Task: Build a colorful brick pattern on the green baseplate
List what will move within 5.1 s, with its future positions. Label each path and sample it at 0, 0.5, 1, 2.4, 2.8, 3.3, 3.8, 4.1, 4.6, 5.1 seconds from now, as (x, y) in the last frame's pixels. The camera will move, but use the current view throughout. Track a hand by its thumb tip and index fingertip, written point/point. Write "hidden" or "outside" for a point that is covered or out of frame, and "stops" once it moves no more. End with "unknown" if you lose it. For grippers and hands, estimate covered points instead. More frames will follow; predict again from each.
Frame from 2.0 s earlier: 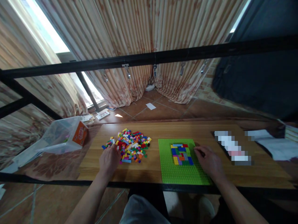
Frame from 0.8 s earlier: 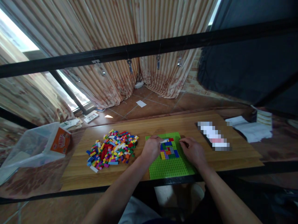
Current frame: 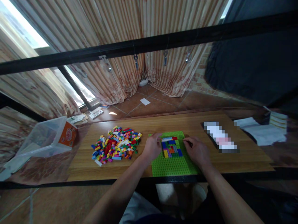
small green brick: hidden hidden hidden hidden hidden hidden (155, 141) (161, 140) stops
left hand: (158, 143)/(163, 136) (158, 144)/(162, 136) (161, 138)/(164, 140) (118, 161)/(123, 156) (126, 163)/(131, 159) (134, 155)/(137, 158) (155, 142)/(158, 141) (160, 139)/(164, 138) (161, 140)/(164, 140) (160, 141)/(165, 141)
right hand: (185, 141)/(183, 142) (185, 142)/(183, 142) (172, 146)/(170, 140) (172, 150)/(173, 138) (172, 150)/(173, 139) (172, 149)/(173, 139) stops

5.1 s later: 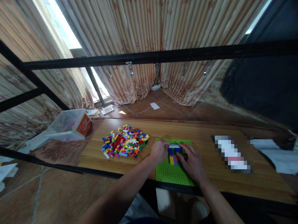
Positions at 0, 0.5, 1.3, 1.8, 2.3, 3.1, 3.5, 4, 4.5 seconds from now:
left hand: (167, 146)/(172, 146) (167, 144)/(171, 145) (166, 144)/(171, 146) (159, 156)/(161, 149) (160, 180)/(162, 165) (136, 154)/(137, 154) (139, 154)/(139, 152) (140, 151)/(139, 151) (149, 168)/(150, 173)
right hand: (178, 153)/(179, 145) (178, 153)/(179, 145) (178, 153)/(179, 145) (196, 148)/(195, 145) (189, 153)/(190, 149) (187, 153)/(187, 149) (187, 153)/(187, 149) (187, 153)/(187, 149) (159, 170)/(155, 159)

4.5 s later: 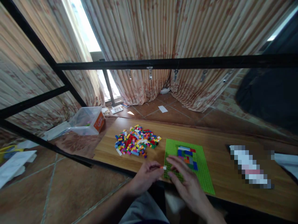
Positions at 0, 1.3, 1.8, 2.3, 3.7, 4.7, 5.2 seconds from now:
small orange brick: (162, 168) (148, 179) (154, 181) (150, 153) (152, 151) (188, 149) (187, 150)
dark blue brick: hidden hidden hidden (115, 138) (136, 155) (154, 167) (154, 166)
left hand: (164, 168)/(163, 173) (150, 187)/(151, 183) (151, 187)/(153, 182) (115, 139)/(119, 134) (138, 157)/(140, 153) (154, 168)/(157, 167) (154, 168)/(157, 167)
right hand: (173, 171)/(168, 160) (149, 180)/(148, 177) (154, 184)/(152, 178) (152, 153)/(149, 152) (153, 152)/(149, 152) (190, 150)/(188, 147) (185, 148)/(188, 146)

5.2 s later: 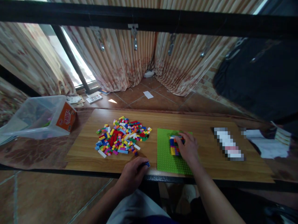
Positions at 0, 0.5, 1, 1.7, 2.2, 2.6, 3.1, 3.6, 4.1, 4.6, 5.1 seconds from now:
dark blue brick: (147, 164) (148, 162) (153, 172) (135, 171) (150, 172) (163, 172) (173, 142) (173, 141) (172, 142) stops
left hand: (147, 166)/(150, 163) (149, 165)/(151, 160) (153, 172)/(154, 165) (134, 171)/(134, 169) (148, 166)/(149, 177) (163, 166)/(163, 181) (167, 152)/(171, 145) (168, 148)/(172, 142) (168, 149)/(171, 142) (170, 150)/(171, 144) (133, 162)/(138, 154)
right hand: (177, 137)/(178, 134) (177, 136)/(175, 134) (158, 172)/(155, 163) (143, 146)/(140, 144) (153, 178)/(147, 168) (167, 176)/(164, 169) (174, 144)/(176, 143) (174, 145)/(176, 144) (174, 147)/(173, 141) (173, 149)/(173, 141) (177, 154)/(183, 144)

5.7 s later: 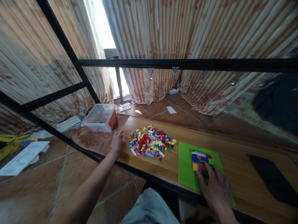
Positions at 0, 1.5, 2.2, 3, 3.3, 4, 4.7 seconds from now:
long light blue brick: (150, 155) (161, 152) (165, 164) (157, 173) (157, 172) (170, 154) (165, 154)
magenta brick: hidden hidden (168, 162) (157, 169) (158, 167) (150, 151) hidden
left hand: (123, 136)/(124, 131) (127, 132)/(130, 132) (136, 137)/(138, 135) (157, 162)/(157, 169) (162, 165)/(158, 173) (151, 153)/(153, 150) (153, 155)/(154, 148)
right hand: (199, 172)/(207, 165) (161, 152)/(162, 150) (170, 164)/(167, 165) (160, 170)/(157, 170) (158, 167)/(158, 170) (172, 156)/(171, 156) (168, 145)/(167, 143)

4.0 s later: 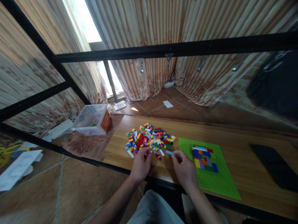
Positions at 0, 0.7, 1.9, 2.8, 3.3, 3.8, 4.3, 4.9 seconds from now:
small red brick: hidden hidden (207, 161) (201, 155) (201, 157) (201, 153) stops
right hand: (173, 155)/(172, 155) (168, 143)/(166, 141) (213, 165)/(208, 159) (203, 159)/(198, 155) (204, 158)/(201, 154) (199, 154)/(202, 152) (204, 155)/(202, 151) (202, 154)/(205, 153)

